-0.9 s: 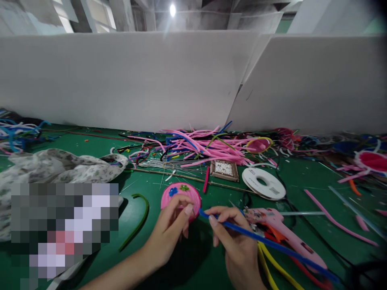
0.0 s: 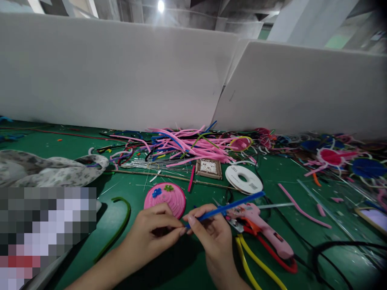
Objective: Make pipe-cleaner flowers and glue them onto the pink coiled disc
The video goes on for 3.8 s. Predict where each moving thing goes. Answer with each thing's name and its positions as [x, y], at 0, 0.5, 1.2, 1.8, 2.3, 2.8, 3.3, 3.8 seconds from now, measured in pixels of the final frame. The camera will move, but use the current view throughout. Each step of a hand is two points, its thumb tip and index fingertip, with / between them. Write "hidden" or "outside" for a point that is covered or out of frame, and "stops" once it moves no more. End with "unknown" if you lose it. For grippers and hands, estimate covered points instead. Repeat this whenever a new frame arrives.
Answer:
long blue pipe cleaner: [223, 209] [247, 218] [258, 229] [257, 229] [240, 233] [230, 221] stops
left hand: [184, 228]/[187, 232] [190, 245]/[189, 241] [181, 249]/[195, 232] [177, 258]/[188, 242] [191, 232]/[184, 236] [179, 219]/[181, 218] [176, 213]/[179, 224] [178, 225]/[177, 232]
right hand: [191, 217]/[196, 217] [213, 205]/[212, 204] [220, 201]/[218, 202] [220, 203]/[217, 203] [203, 215]/[202, 206] [198, 212]/[198, 189] stops

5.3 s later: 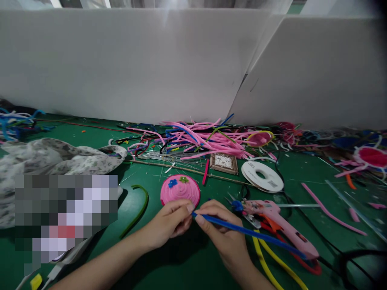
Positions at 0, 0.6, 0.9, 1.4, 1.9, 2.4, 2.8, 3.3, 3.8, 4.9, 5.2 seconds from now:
long blue pipe cleaner: [247, 232] [250, 232] [252, 242] [239, 242] [224, 240] [207, 244] [229, 232] [234, 239] [231, 241] [238, 227] [235, 227]
left hand: [196, 205]/[186, 224] [197, 204]/[190, 222] [197, 206]/[186, 222] [198, 207]/[186, 224] [197, 206]/[192, 225] [196, 203]/[193, 214] [195, 201]/[199, 217] [199, 202]/[201, 208] [202, 206]/[203, 212] [200, 208]/[192, 219] [212, 237]/[200, 244]
right hand: [196, 216]/[196, 217] [198, 215]/[198, 216] [200, 215]/[198, 218] [201, 217]/[199, 219] [201, 216]/[198, 219] [194, 223]/[188, 205] [209, 206]/[201, 200] [212, 213]/[203, 209] [210, 217]/[205, 214] [213, 215]/[212, 218] [212, 217]/[214, 222]

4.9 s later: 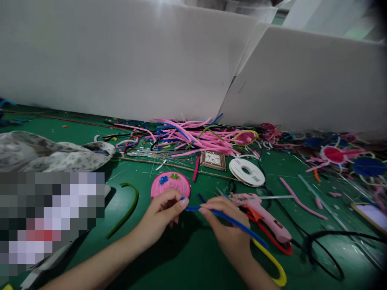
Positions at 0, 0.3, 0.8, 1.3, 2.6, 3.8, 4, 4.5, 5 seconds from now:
long blue pipe cleaner: [225, 217] [223, 217] [225, 231] [217, 244] [208, 232] [221, 219] [219, 220] [217, 221] [217, 229]
left hand: [190, 201]/[182, 212] [201, 228]/[190, 236] [192, 202]/[187, 218] [195, 206]/[191, 223] [193, 203]/[194, 208] [198, 214]/[190, 222] [193, 205]/[188, 219] [194, 209]/[184, 232] [188, 203]/[189, 224]
right hand: [203, 207]/[201, 211] [202, 209]/[203, 214] [196, 214]/[195, 214] [198, 214]/[196, 218] [196, 215]/[189, 206] [201, 213]/[200, 217] [199, 213]/[197, 216] [198, 216]/[198, 220] [199, 214]/[197, 216]

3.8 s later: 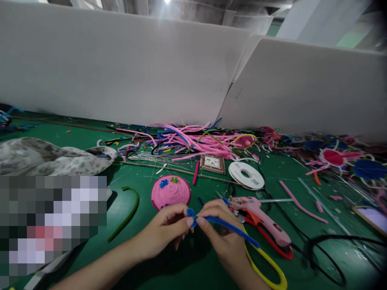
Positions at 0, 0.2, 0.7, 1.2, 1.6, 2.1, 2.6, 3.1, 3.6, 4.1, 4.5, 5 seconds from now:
long blue pipe cleaner: [219, 222] [217, 223] [215, 224] [215, 232] [213, 237] [213, 239] [214, 236] [209, 233] [205, 235] [209, 231] stops
left hand: [196, 217]/[190, 225] [192, 208]/[188, 222] [193, 212]/[183, 235] [188, 206]/[188, 227] [192, 211]/[183, 233] [189, 210]/[187, 233] [191, 214]/[185, 229] [194, 213]/[185, 230] [195, 217]/[187, 234] [195, 213]/[186, 229] [194, 213]/[186, 229] [194, 218]/[189, 232]
right hand: [200, 216]/[199, 220] [198, 216]/[196, 219] [197, 219]/[197, 223] [198, 217]/[196, 219] [199, 218]/[197, 223] [199, 218]/[199, 222] [199, 221]/[207, 226] [200, 220]/[214, 233] [201, 223]/[212, 243] [199, 220]/[213, 238] [200, 218]/[214, 234] [199, 223]/[211, 241]

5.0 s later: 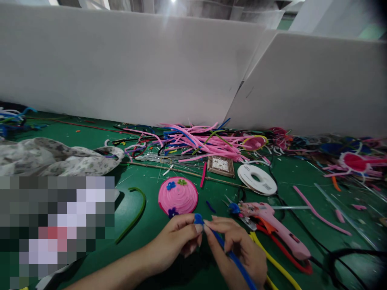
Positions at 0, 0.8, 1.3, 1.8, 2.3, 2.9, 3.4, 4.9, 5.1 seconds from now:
long blue pipe cleaner: [219, 239] [219, 231] [225, 221] [222, 226] [220, 231] [216, 228] [207, 222] [212, 223] [212, 226]
left hand: [205, 225]/[198, 240] [202, 212]/[200, 230] [198, 208]/[201, 222] [201, 210]/[201, 215] [202, 211]/[205, 221] [202, 212]/[198, 224] [204, 226]/[196, 236] [206, 218]/[198, 231] [208, 225]/[201, 237]
right hand: [210, 230]/[223, 252] [209, 225]/[219, 227] [217, 218]/[230, 221] [213, 222]/[221, 225] [211, 225]/[217, 233] [208, 225]/[219, 232] [208, 221]/[223, 221] [214, 223]/[227, 241] [214, 225]/[229, 248]

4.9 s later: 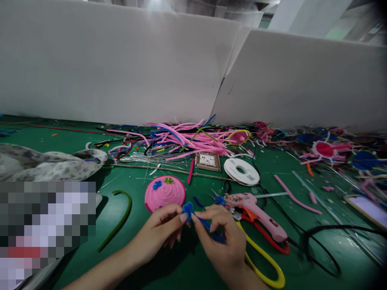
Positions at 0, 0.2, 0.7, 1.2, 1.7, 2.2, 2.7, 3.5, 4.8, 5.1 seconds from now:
long blue pipe cleaner: [196, 217] [196, 220] [190, 214] [191, 215] [189, 210] [183, 202] [178, 204] [180, 206] [185, 205] [186, 207]
left hand: [190, 213]/[183, 226] [192, 219]/[186, 232] [188, 212]/[183, 226] [192, 218]/[189, 231] [188, 210]/[186, 219] [185, 204]/[184, 214] [182, 203]/[180, 215] [181, 207]/[173, 222] [187, 209]/[183, 221] [187, 213]/[187, 227]
right hand: [199, 217]/[209, 233] [198, 219]/[211, 239] [200, 221]/[197, 228] [201, 217]/[198, 217] [194, 220]/[189, 223] [194, 217]/[186, 205] [187, 220]/[182, 214] [188, 220]/[183, 221] [193, 217]/[189, 218] [192, 217]/[189, 218]

